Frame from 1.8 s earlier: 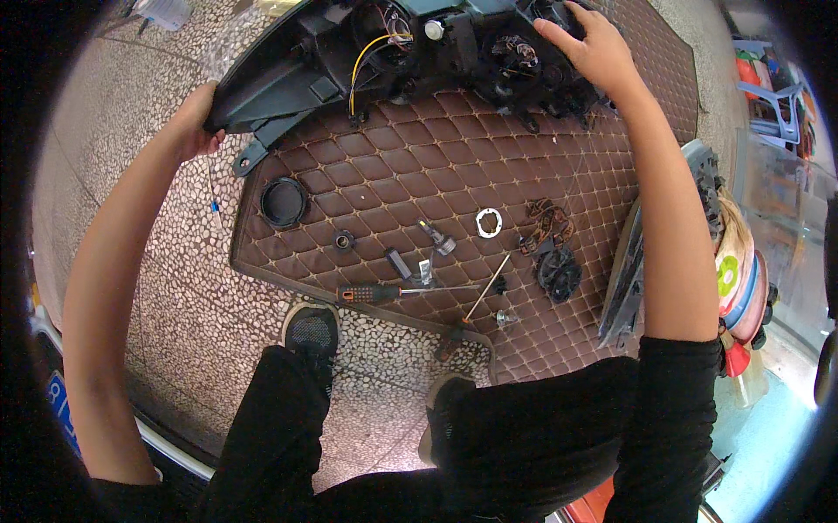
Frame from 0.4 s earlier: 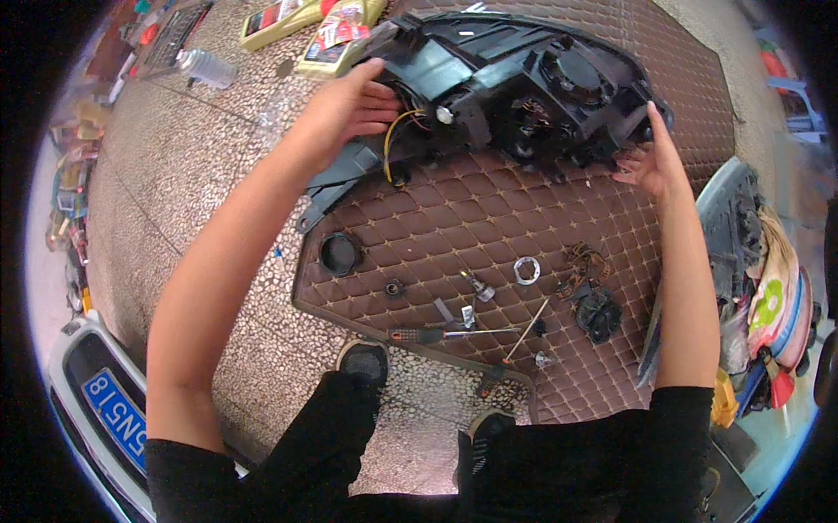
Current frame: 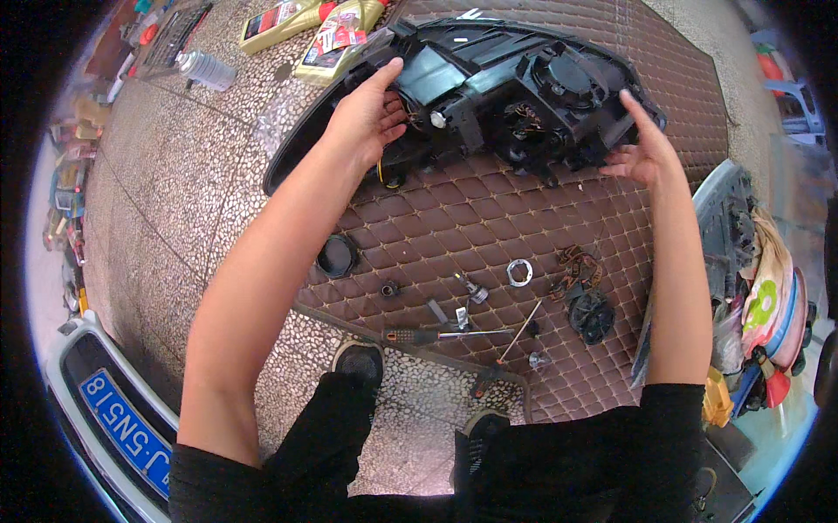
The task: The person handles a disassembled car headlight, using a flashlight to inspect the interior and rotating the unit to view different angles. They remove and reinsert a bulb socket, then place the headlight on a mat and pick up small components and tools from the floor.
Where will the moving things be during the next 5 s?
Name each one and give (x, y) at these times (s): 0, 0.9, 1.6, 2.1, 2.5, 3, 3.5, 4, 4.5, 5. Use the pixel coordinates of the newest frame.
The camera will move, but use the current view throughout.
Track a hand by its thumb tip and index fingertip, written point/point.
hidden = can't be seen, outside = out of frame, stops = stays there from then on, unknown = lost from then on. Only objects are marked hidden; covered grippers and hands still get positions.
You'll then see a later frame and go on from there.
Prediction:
black car headlight with plastic-wrapped lens: (478, 99) (481, 111) (510, 98) hidden hidden hidden hidden hidden hidden hidden
left hand: (407, 58)/(406, 90) (423, 55)/(433, 59) (474, 141)/(456, 92) unknown
right hand: (624, 91)/(613, 122) (616, 126)/(595, 153) (659, 171)/(608, 137) unknown

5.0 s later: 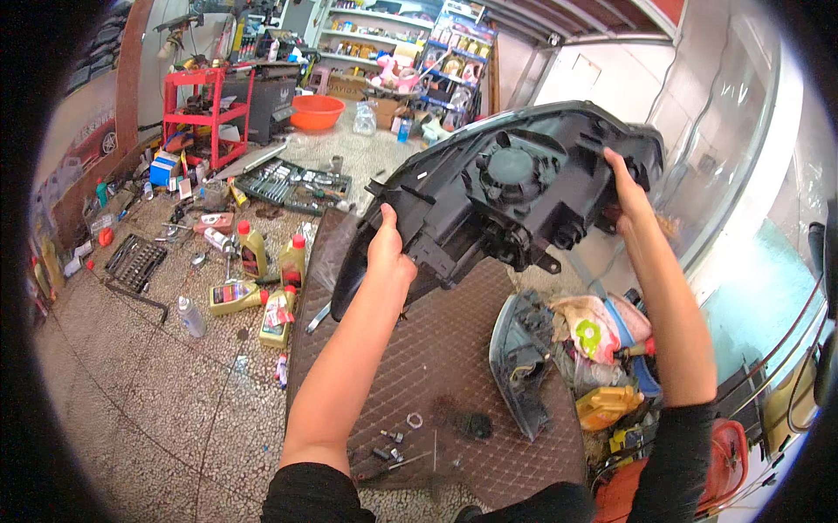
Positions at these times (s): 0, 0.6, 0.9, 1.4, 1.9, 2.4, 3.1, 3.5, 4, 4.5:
black car headlight with plastic-wrapped lens: (498, 196) (502, 220) (516, 196) (537, 158) (565, 142) (430, 229) (414, 227) (519, 150) (538, 95) (507, 96)
left hand: (382, 204)/(409, 204) (406, 224)/(429, 225) (405, 191)/(427, 198) (460, 143)/(479, 152) (460, 113)/(481, 127) (508, 214)/(457, 227) (477, 244)/(447, 253) (419, 154)/(449, 143) (394, 126)/(463, 126) (379, 124)/(434, 126)
right hand: (608, 149)/(596, 166) (605, 156)/(596, 174) (656, 180)/(636, 184) (676, 265)/(652, 236) (697, 281)/(676, 248) (464, 383)/(432, 353) (469, 379)/(440, 359) (694, 217)/(675, 200) (755, 54)/(728, 41) (738, 58)/(711, 44)

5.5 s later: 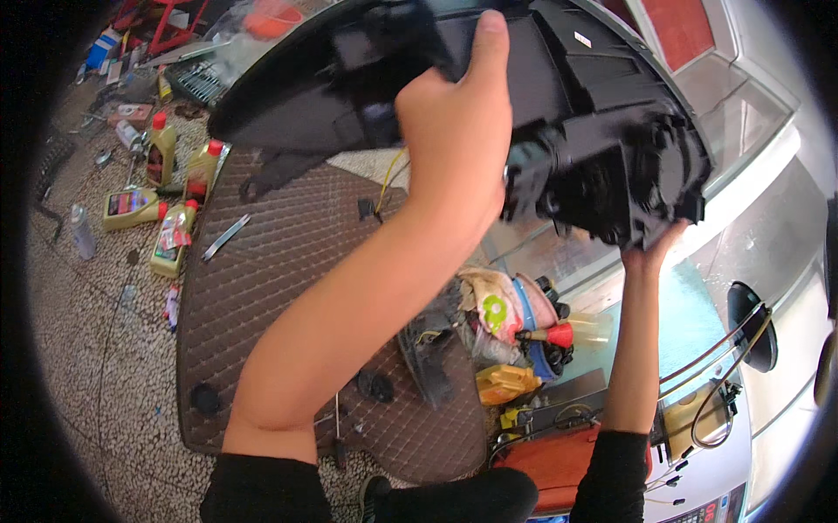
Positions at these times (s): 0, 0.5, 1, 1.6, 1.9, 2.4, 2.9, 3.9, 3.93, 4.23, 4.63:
black car headlight with plastic-wrapped lens: (504, 105) (551, 99) (474, 153) (391, 258) (393, 242) (493, 179) (521, 143) (371, 221) (381, 221) (520, 156) (549, 123)
left hand: (490, 30)/(495, 55) (494, 19)/(530, 61) (414, 67)/(427, 98) (368, 204)/(369, 214) (354, 202)/(360, 207) (407, 184)/(426, 184) (485, 85)/(491, 96) (369, 165)/(363, 194) (364, 162)/(365, 189) (412, 167)/(437, 169) (432, 116)/(463, 117)
right hand: (689, 220)/(658, 194) (739, 264)/(714, 203) (650, 165)/(619, 166) (524, 254)/(502, 261) (522, 232)/(504, 243) (649, 177)/(631, 178) (677, 287)/(658, 257) (512, 267)/(475, 266) (537, 239)/(501, 243) (644, 118)/(641, 135) (729, 128)/(705, 130)

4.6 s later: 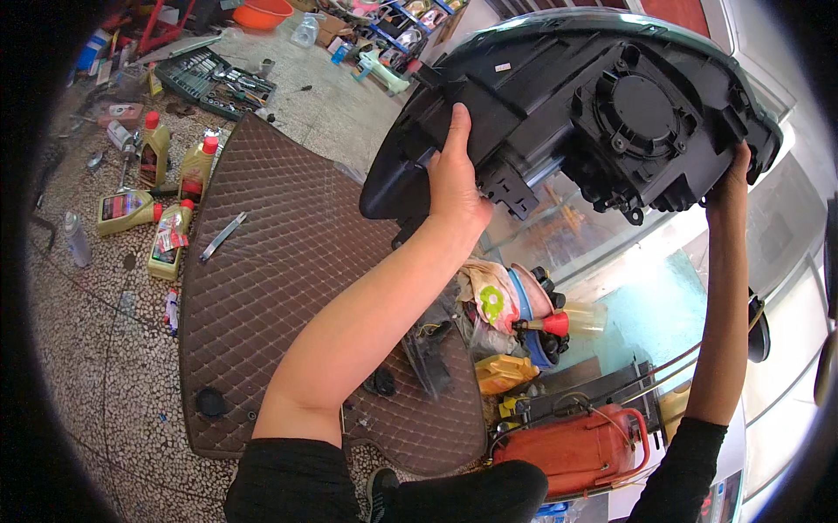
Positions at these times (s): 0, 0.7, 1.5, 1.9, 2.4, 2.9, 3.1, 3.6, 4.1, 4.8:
black car headlight with plastic-wrapped lens: (570, 118) (488, 130) (396, 143) (463, 124) (357, 162) (305, 181) (363, 212) (316, 254) (354, 252) (399, 215)
left hand: (456, 106)/(483, 108) (554, 119)/(512, 138) (492, 223)/(462, 222) (552, 236)/(534, 218) (456, 286)/(420, 282) (395, 278)/(362, 278) (392, 244)/(357, 238) (375, 174)/(347, 169) (373, 217)/(348, 211) (427, 325)/(411, 318)
right hand: (739, 131)/(713, 129) (585, 292)/(560, 265) (378, 337)/(339, 306) (423, 285)/(409, 252) (321, 318)/(298, 293) (287, 332)/(264, 311) (282, 334)/(254, 329) (317, 342)/(298, 340) (339, 344)/(317, 344) (428, 267)/(457, 238)

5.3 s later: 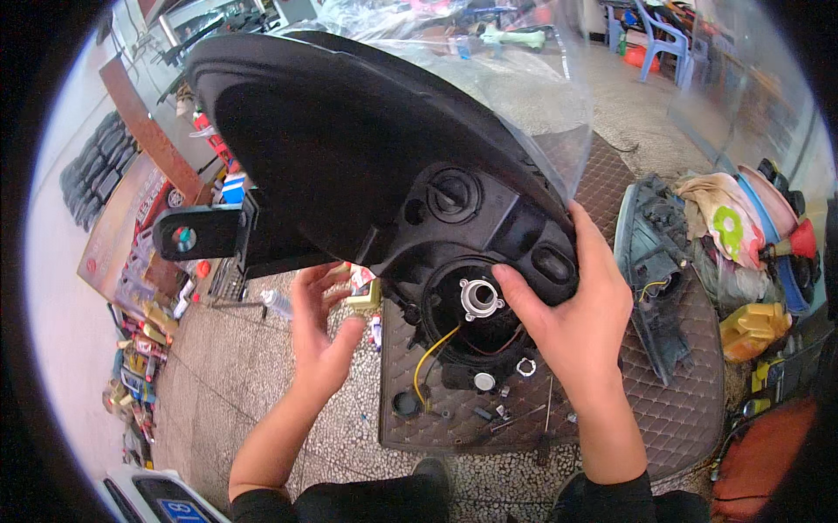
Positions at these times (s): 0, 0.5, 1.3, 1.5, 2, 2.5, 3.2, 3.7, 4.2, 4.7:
black car headlight with plastic-wrapped lens: (426, 209) (379, 248) (345, 292) (340, 305) (339, 308) (329, 330) (371, 285) (600, 247) (580, 196) (588, 239)
left hand: (358, 320)/(323, 266) (375, 303)/(368, 275) (352, 332)/(350, 314) (353, 340)/(348, 321) (318, 339)/(313, 320) (313, 361)/(305, 346) (218, 264)/(234, 242) (415, 248)/(435, 223) (457, 269)/(474, 244) (450, 295)/(466, 272)
right hand: (510, 270)/(579, 206) (483, 290)/(546, 216) (542, 310)/(529, 317) (514, 316)/(500, 323) unknown

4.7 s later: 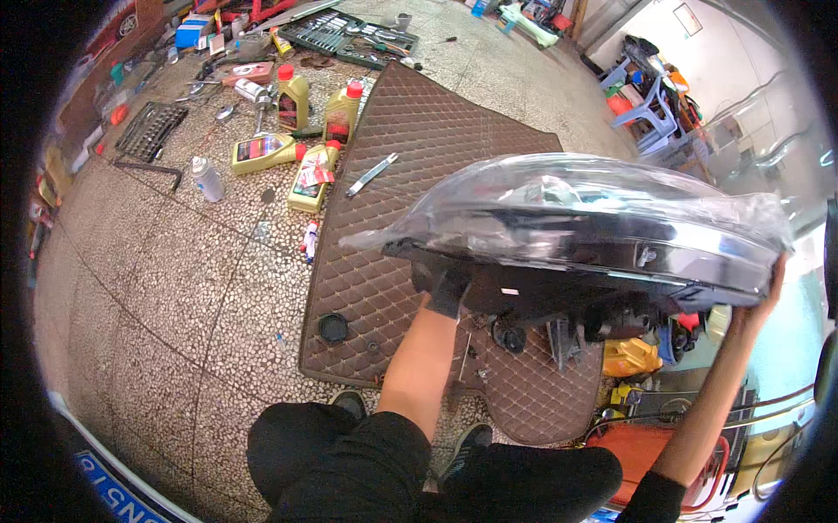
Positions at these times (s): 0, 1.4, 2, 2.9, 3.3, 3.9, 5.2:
black car headlight with plastic-wrapped lens: (589, 246) (652, 221) (602, 163) (561, 212) (537, 193) (442, 178) (420, 220)
left hand: (411, 230)/(431, 213) (489, 230)/(500, 211) (469, 246)/(476, 228) (364, 172)/(375, 153) (332, 77)/(345, 64) (296, 131)/(301, 126) (300, 206)/(297, 198)

